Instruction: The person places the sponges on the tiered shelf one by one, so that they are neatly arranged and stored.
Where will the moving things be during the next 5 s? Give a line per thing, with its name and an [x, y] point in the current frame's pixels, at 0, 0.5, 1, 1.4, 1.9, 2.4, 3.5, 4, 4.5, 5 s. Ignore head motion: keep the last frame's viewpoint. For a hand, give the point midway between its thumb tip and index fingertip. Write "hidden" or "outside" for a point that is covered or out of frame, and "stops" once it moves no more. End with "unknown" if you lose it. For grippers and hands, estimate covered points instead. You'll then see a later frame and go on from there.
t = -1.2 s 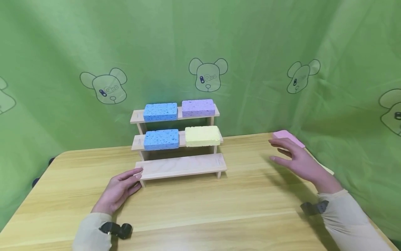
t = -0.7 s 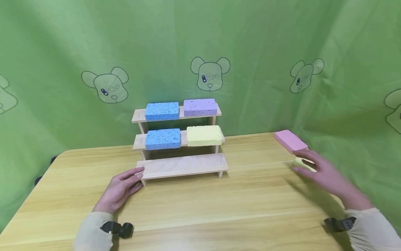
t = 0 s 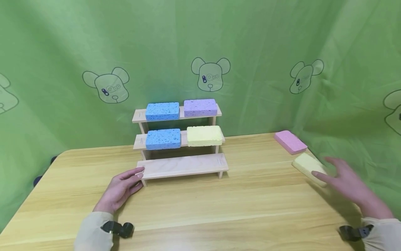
yellow sponge: [311, 169] [311, 169] [312, 168] [311, 170] [304, 169] [295, 168] [277, 165] [275, 164] [272, 164] [266, 164]
right hand: [327, 163] [329, 167] [325, 173] [325, 172] [320, 170] [309, 167] [293, 164] [290, 162] [287, 162] [281, 161]

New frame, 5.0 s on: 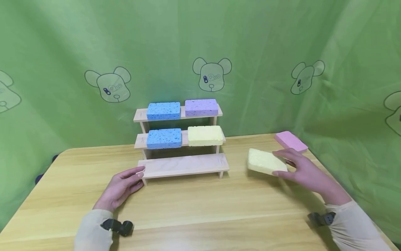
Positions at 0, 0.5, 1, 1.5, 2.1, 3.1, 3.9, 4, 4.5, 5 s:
yellow sponge: [267, 162] [262, 161] [253, 163] [247, 164] [240, 166] [229, 166] [219, 167] [217, 167] [212, 167] [206, 166]
right hand: [282, 162] [276, 162] [268, 162] [263, 163] [254, 164] [243, 166] [233, 166] [232, 166] [227, 165] [221, 164]

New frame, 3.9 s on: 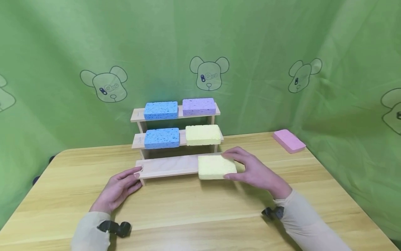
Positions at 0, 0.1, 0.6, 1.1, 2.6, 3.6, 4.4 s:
yellow sponge: [217, 167] [216, 167] [210, 166] [204, 166] [185, 168] [172, 166] [168, 166]
right hand: [231, 166] [230, 165] [225, 165] [219, 163] [201, 166] [188, 164] [184, 163]

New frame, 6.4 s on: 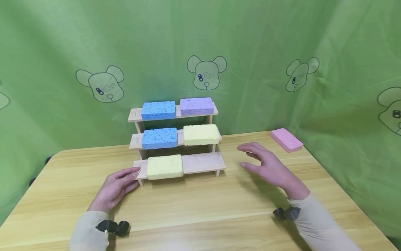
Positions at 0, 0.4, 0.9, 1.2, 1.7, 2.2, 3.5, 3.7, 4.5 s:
pink sponge: [287, 139] [287, 139] [287, 139] [287, 139] [287, 139] [286, 139] [285, 140] [284, 140] [277, 142]
right hand: [249, 156] [266, 152] [280, 147] [291, 145] [300, 141] [302, 139] [300, 143] [300, 142] [293, 143]

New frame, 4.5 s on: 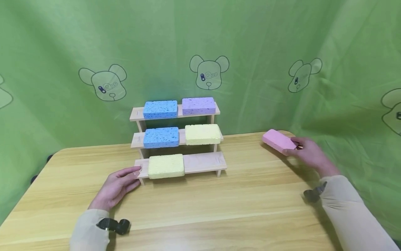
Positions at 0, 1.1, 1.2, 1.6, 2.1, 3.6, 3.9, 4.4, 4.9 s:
pink sponge: [279, 142] [268, 148] [267, 149] [266, 150] [262, 153] [255, 157] [251, 158] [248, 160] [244, 159]
right hand: [295, 144] [286, 149] [285, 150] [283, 151] [280, 153] [272, 157] [270, 157] [266, 158] [262, 158]

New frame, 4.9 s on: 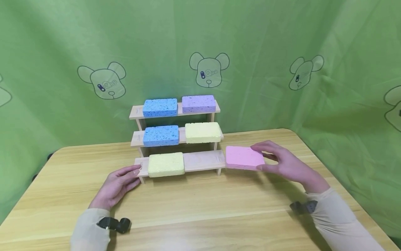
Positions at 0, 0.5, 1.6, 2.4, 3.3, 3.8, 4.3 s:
pink sponge: [244, 158] [240, 158] [229, 158] [219, 158] [213, 159] [210, 160] [207, 160]
right hand: [263, 157] [258, 157] [248, 157] [238, 157] [233, 158] [229, 158] [226, 157]

